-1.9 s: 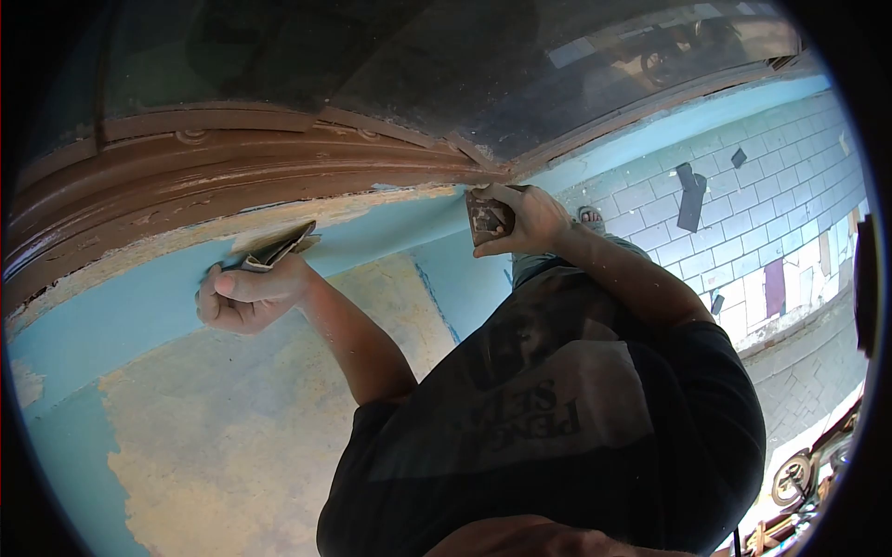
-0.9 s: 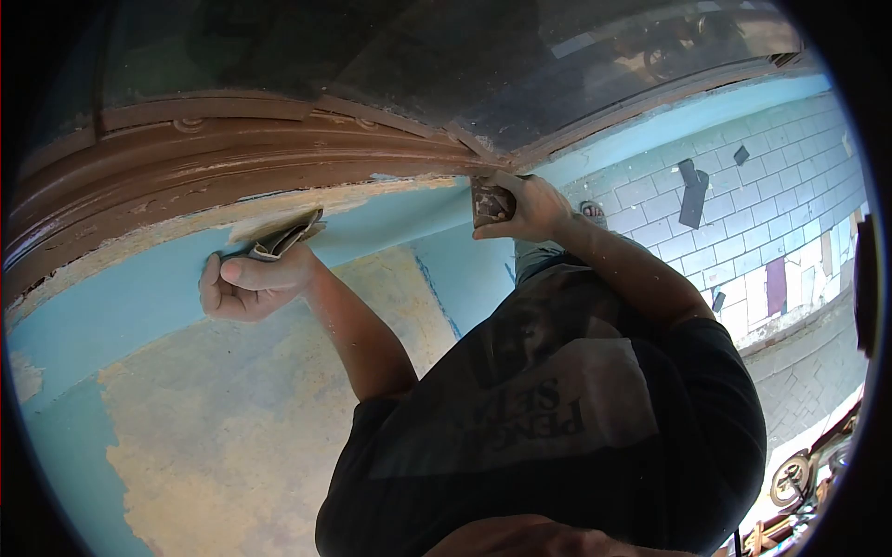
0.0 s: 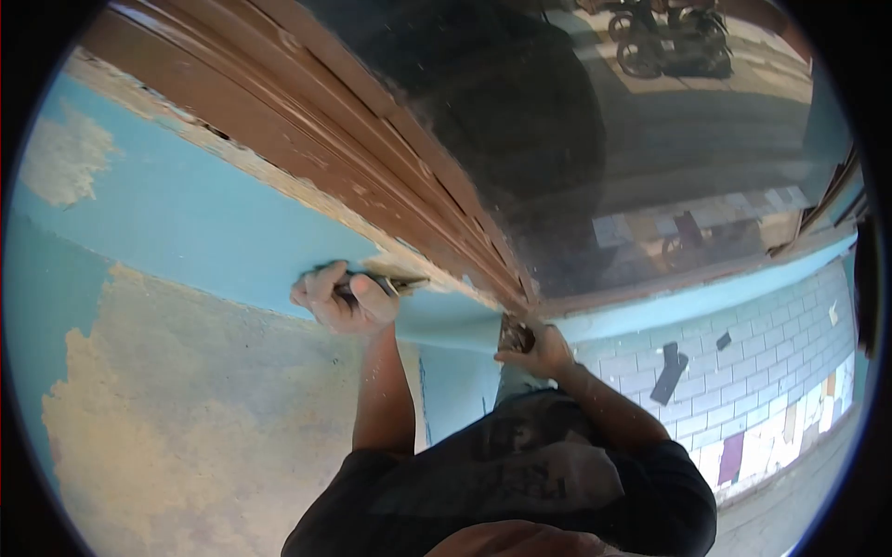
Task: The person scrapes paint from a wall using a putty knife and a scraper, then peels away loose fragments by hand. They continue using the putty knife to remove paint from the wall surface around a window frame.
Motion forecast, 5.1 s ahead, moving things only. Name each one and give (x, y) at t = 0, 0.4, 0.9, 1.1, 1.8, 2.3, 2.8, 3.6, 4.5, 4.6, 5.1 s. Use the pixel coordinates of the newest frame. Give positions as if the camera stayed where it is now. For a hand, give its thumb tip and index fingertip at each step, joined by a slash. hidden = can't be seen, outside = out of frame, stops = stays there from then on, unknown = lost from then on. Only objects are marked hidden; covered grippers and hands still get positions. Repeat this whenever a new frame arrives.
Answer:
folded dark sandpaper: (374, 285) (394, 282) stops

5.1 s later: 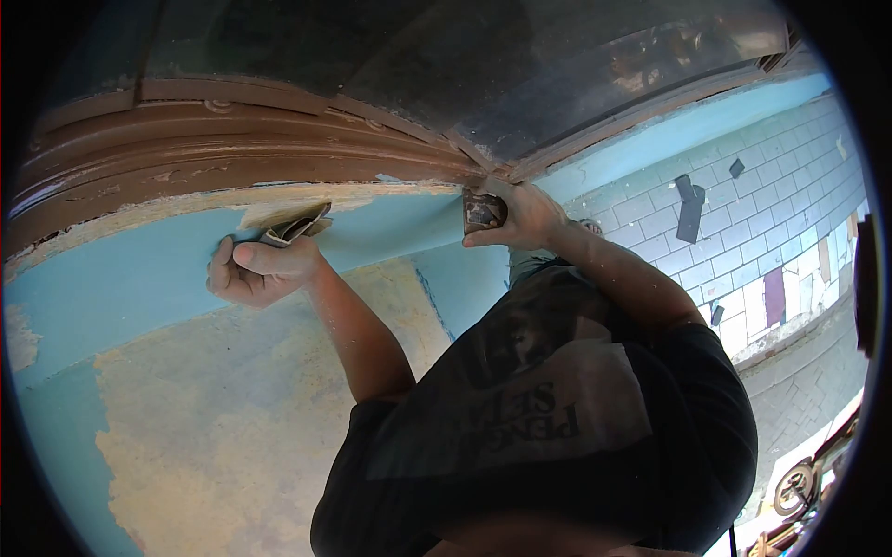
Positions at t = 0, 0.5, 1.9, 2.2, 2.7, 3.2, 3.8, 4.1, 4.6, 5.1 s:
green-handled putty knife: (484, 213) (486, 212) (484, 219) (480, 220) (504, 208) (501, 214) (504, 206) (505, 205) (503, 204) (491, 205)
right hand: (468, 244)/(480, 196) (467, 244)/(477, 191) (476, 254)/(487, 198) (472, 254)/(474, 187) (493, 235)/(503, 188) (489, 238)/(502, 198) (489, 237)/(506, 200) (492, 229)/(505, 193) (486, 226)/(501, 194) (473, 229)/(488, 193)

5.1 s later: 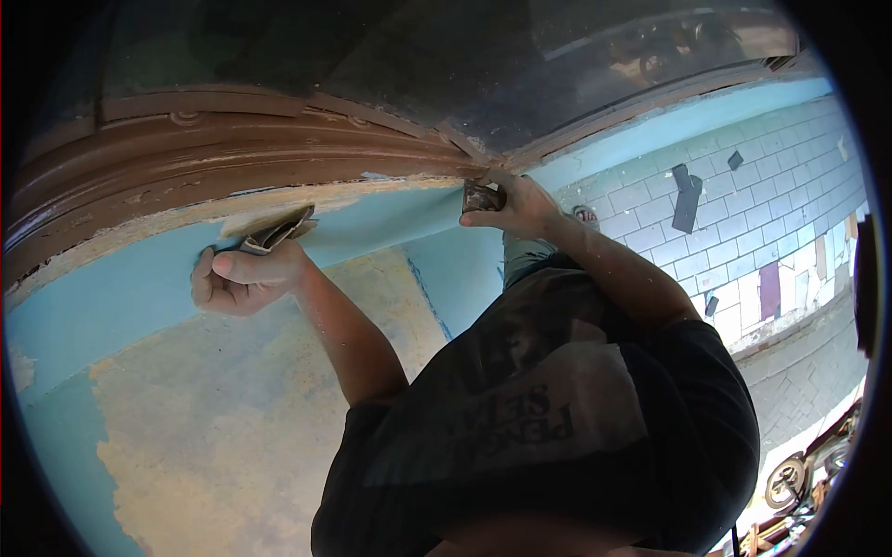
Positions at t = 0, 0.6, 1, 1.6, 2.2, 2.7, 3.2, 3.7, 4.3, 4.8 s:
green-handled putty knife: (484, 198) (484, 199) (491, 199) (503, 197) (507, 195) (501, 197) (503, 195) (505, 204) (525, 193) (519, 207)
right hand: (465, 224)/(481, 185) (465, 229)/(480, 190) (474, 224)/(492, 189) (487, 222)/(501, 178) (490, 215)/(500, 182) (487, 218)/(499, 188) (486, 214)/(497, 181) (493, 224)/(510, 191) (512, 189)/(507, 202) (504, 192)/(499, 200)

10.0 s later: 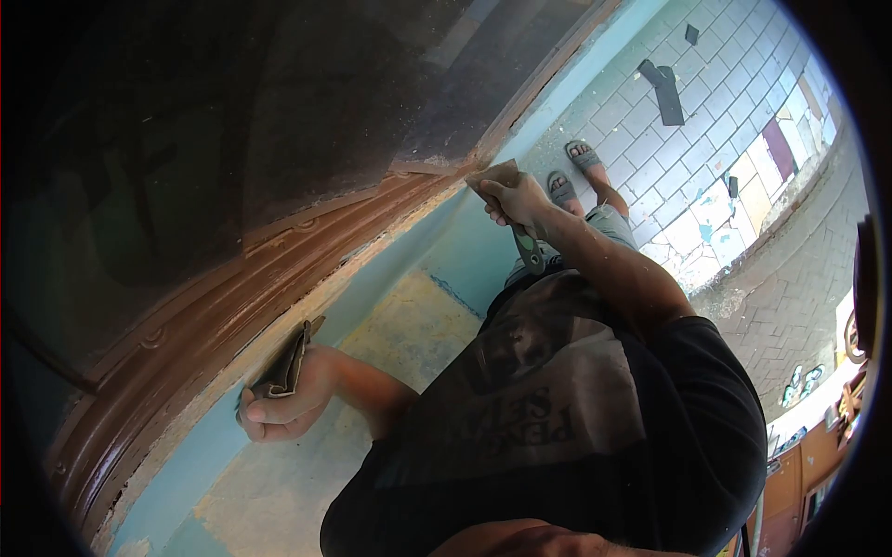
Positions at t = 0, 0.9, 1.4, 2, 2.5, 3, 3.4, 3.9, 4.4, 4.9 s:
green-handled putty knife: (502, 185) (502, 193) (488, 200) (488, 202) (520, 194) (584, 144) (568, 172) (584, 133) (600, 112) (444, 265)
folded dark sandpaper: (283, 368) (281, 366) (282, 366) (287, 365) (322, 397) (520, 265) (559, 287) (568, 315) (541, 310) (465, 353)
left hand: (242, 412)/(244, 393) (242, 414)/(245, 390) (241, 417)/(245, 398) (245, 418)/(246, 389) (278, 397)/(275, 385) (462, 274)/(469, 259) (514, 298)/(519, 277) (533, 343)/(532, 316) (497, 338)/(501, 310) (382, 376)/(386, 351)
right hand: (482, 181)/(480, 191) (484, 190)/(491, 201) (472, 198)/(478, 205) (472, 194)/(478, 213) (501, 198)/(504, 198) (591, 160)/(570, 154) (569, 184)/(549, 173) (599, 152)/(575, 146) (594, 105)/(591, 125) (435, 293)/(422, 237)

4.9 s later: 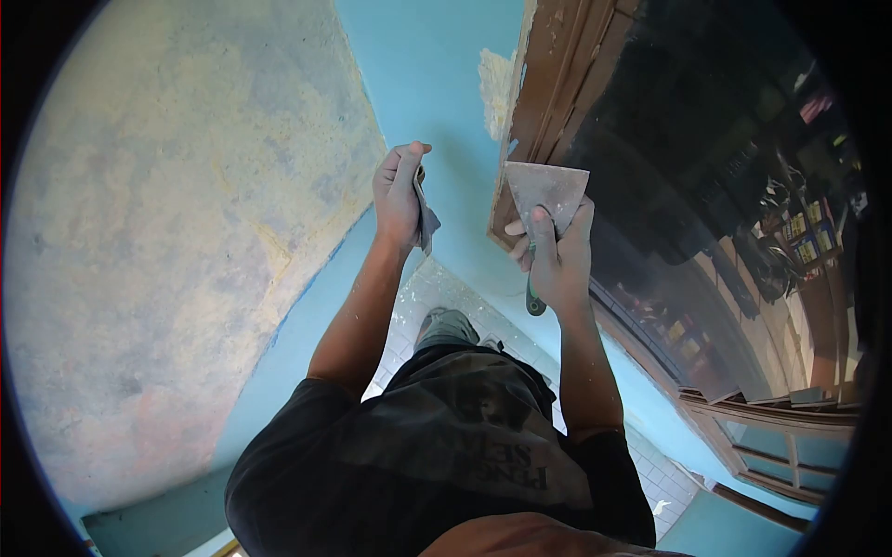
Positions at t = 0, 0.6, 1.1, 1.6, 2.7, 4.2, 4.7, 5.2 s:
green-handled putty knife: (544, 212) (535, 120) (535, 109) (536, 103) (542, 95) (535, 88) (550, 76) (545, 102)
folded dark sandpaper: (424, 216) (418, 133) (429, 136) (409, 131) (428, 29) (433, 34) stops
left hand: (415, 142)/(429, 149) (447, 79)/(447, 71) (457, 91)/(456, 82) (435, 85)/(431, 74) (466, 6)/outside stops
right hand: (542, 206)/(551, 201) (517, 99)/(547, 113) (513, 93)/(547, 102) (515, 76)/(550, 88) (529, 75)/(560, 89) (527, 72)/(548, 94) (538, 57)/(565, 75) (537, 78)/(559, 98)

